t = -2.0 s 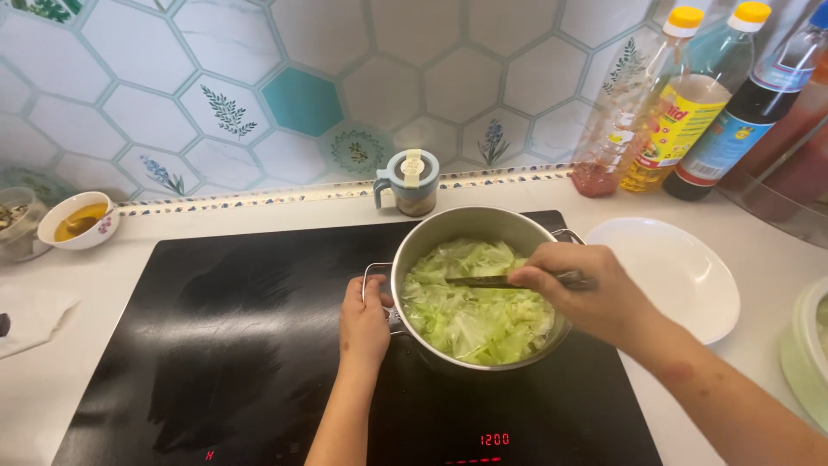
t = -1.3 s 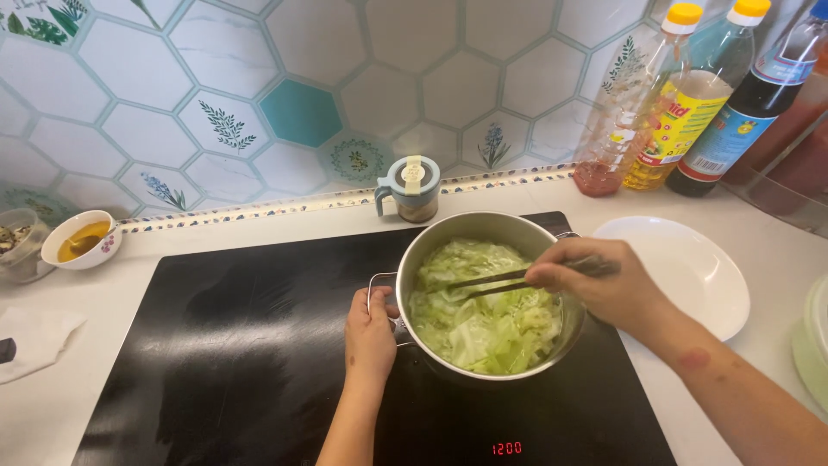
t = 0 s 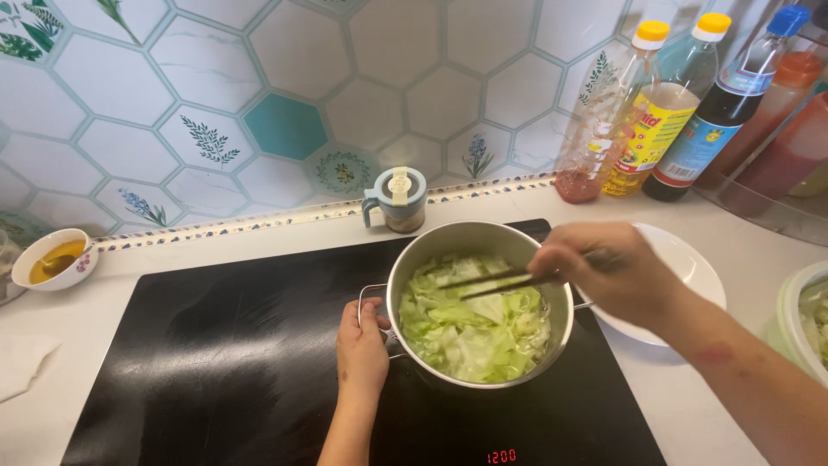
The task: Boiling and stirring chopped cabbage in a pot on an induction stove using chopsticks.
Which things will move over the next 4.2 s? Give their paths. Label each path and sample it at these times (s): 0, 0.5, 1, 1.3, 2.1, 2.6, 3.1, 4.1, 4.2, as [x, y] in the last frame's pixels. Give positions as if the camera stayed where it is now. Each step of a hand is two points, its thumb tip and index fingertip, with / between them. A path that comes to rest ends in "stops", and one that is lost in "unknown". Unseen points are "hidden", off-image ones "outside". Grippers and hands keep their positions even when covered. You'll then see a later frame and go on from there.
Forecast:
pair of dark chopsticks: [533, 274] [521, 293] [511, 292] [581, 243] [548, 236] [584, 244] [570, 246] [577, 226] [563, 239]
right hand: [538, 269]/[537, 280] [515, 305]/[520, 302] [506, 298]/[512, 293] [581, 207]/[571, 234] [549, 198]/[547, 220] [566, 191]/[572, 223] [580, 187]/[572, 220] [592, 180]/[587, 195] [571, 213]/[568, 224]

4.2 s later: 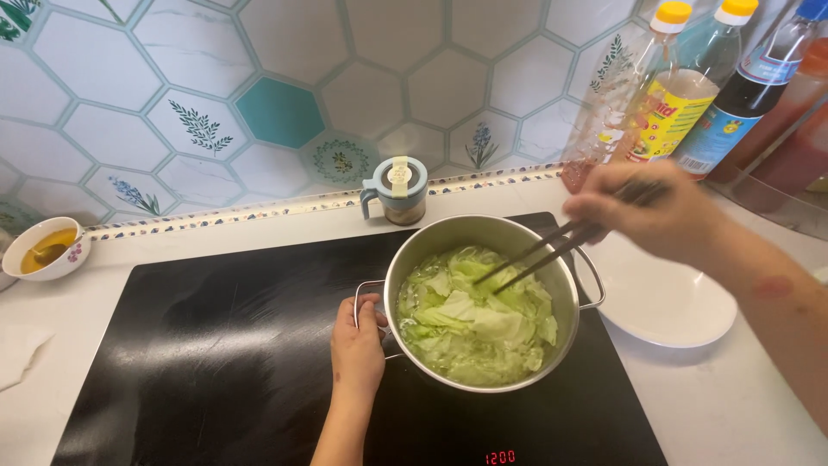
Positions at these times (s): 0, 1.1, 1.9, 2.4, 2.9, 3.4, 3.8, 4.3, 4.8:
pair of dark chopsticks: [569, 236] [568, 243] [502, 318] [538, 241] [519, 278] [505, 289] [503, 260] [558, 240] [544, 262]
right hand: [578, 209]/[575, 220] [587, 202]/[578, 224] [515, 302]/[517, 310] [554, 214]/[545, 225] [541, 253]/[535, 266] [505, 297]/[510, 287] [504, 265]/[506, 260] [558, 208]/[573, 229] [556, 235]/[550, 257]

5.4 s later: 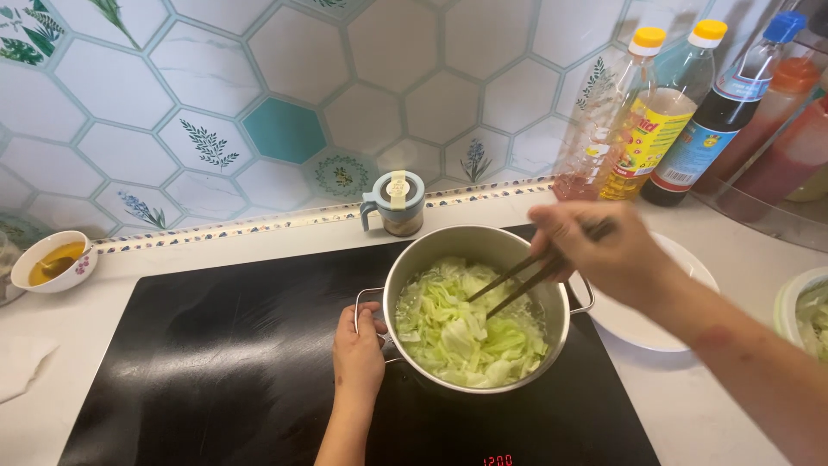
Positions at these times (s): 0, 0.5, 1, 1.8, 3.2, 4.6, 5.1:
pair of dark chopsticks: [537, 268] [541, 301] [557, 255] [505, 327] [503, 315] [550, 274] [538, 285]
right hand: [545, 219]/[534, 245] [542, 295]/[542, 289] [563, 239]/[567, 242] [516, 304]/[521, 312] [499, 308]/[501, 308] [555, 255]/[558, 269] [540, 250]/[542, 276]

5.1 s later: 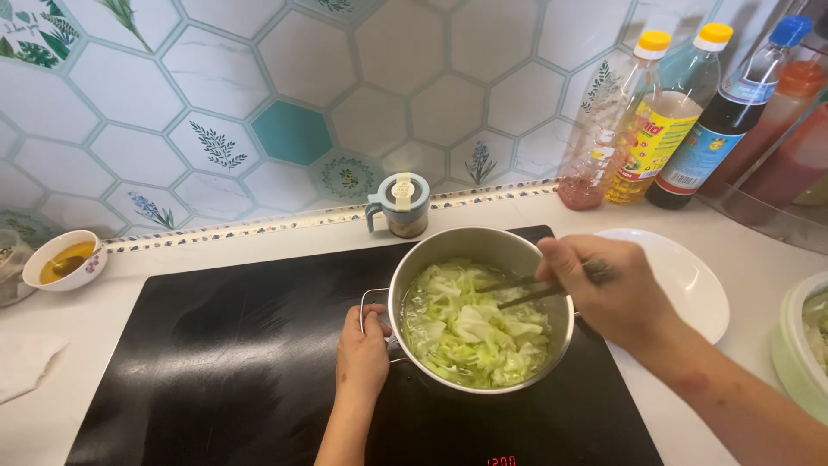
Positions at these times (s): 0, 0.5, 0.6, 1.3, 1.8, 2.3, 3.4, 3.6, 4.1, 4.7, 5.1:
pair of dark chopsticks: [543, 285] [549, 290] [562, 275] [611, 257] [577, 273] [519, 317] [541, 309] [506, 327] [522, 279] [520, 263] [535, 267]
right hand: [545, 250]/[547, 276] [527, 246]/[543, 289] [558, 224]/[566, 269] [631, 188]/[623, 232] [588, 261]/[577, 264] [536, 312]/[529, 312] [559, 268]/[549, 289] [509, 322]/[509, 323] [529, 262]/[525, 267] [531, 250]/[523, 255] [550, 245]/[541, 254]

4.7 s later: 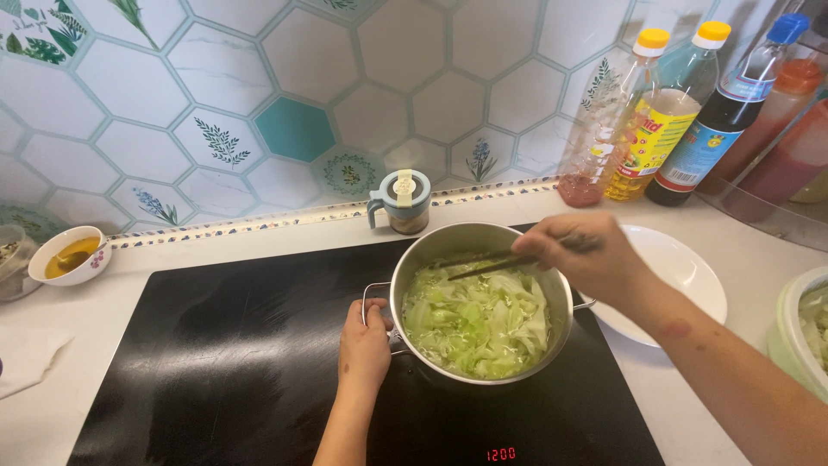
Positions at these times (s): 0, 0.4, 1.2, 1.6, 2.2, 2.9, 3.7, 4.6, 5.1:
pair of dark chopsticks: [517, 256] [532, 260] [564, 259] [563, 254] [549, 263] [592, 249] [548, 277] [506, 306] [508, 271]
right hand: [528, 244]/[521, 249] [547, 238]/[539, 248] [560, 239]/[563, 250] [555, 227]/[559, 248] [544, 226]/[548, 251] [594, 211]/[592, 223] [565, 222]/[560, 249] [510, 299]/[515, 303] [518, 266]/[514, 265]

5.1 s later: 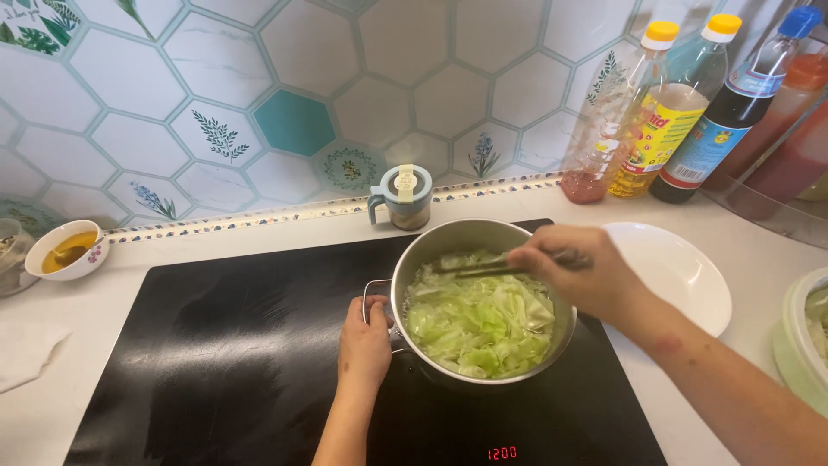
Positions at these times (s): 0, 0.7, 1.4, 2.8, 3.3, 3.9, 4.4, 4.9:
pair of dark chopsticks: [510, 267] [521, 290] [560, 255] [547, 266] [561, 280] [556, 304] [568, 255] [553, 288]
right hand: [520, 262]/[516, 261] [519, 292]/[527, 288] [571, 233]/[570, 245] [528, 248]/[537, 260] [527, 239]/[547, 257] [553, 289]/[550, 286] [567, 248]/[566, 250] [544, 278]/[556, 284]

